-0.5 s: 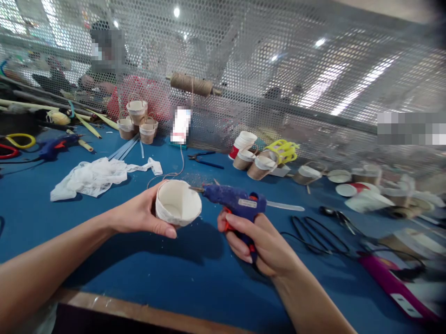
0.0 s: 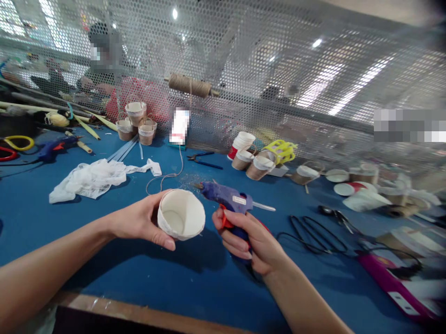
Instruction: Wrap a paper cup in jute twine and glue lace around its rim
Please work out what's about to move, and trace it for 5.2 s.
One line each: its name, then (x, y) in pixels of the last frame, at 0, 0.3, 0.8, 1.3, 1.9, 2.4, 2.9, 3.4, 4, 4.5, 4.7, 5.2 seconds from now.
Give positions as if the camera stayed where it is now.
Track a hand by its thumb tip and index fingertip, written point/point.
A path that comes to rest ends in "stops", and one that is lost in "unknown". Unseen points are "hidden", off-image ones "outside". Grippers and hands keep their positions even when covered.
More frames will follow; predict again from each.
lace-trimmed paper cup: (180, 214) (180, 214) (176, 206) (173, 217) (171, 211) (172, 193) (171, 201) (173, 196) (172, 195) (172, 196) (172, 194) (170, 192)
blue hot glue gun: (231, 200) (226, 202) (244, 205) (243, 206) (236, 213) (251, 202) (241, 207) (238, 211) (238, 214) stops
left hand: (176, 251)/(193, 204) (174, 252)/(191, 205) (176, 233)/(187, 197) (159, 242)/(190, 214) (167, 228)/(181, 211) (176, 219)/(180, 188) (180, 218)/(188, 202) (186, 222)/(181, 186) (181, 219)/(173, 182) (183, 220)/(174, 182) (181, 218)/(172, 182) (179, 214)/(170, 179)
right hand: (222, 210)/(218, 225) (218, 213)/(218, 232) (225, 214)/(223, 227) (224, 218)/(221, 230) (218, 223)/(223, 233) (232, 208)/(227, 217) (219, 212)/(213, 219) (215, 216)/(209, 224) (219, 222)/(223, 225) (223, 227)/(218, 223) (221, 221)/(220, 222) (220, 229)/(220, 224)

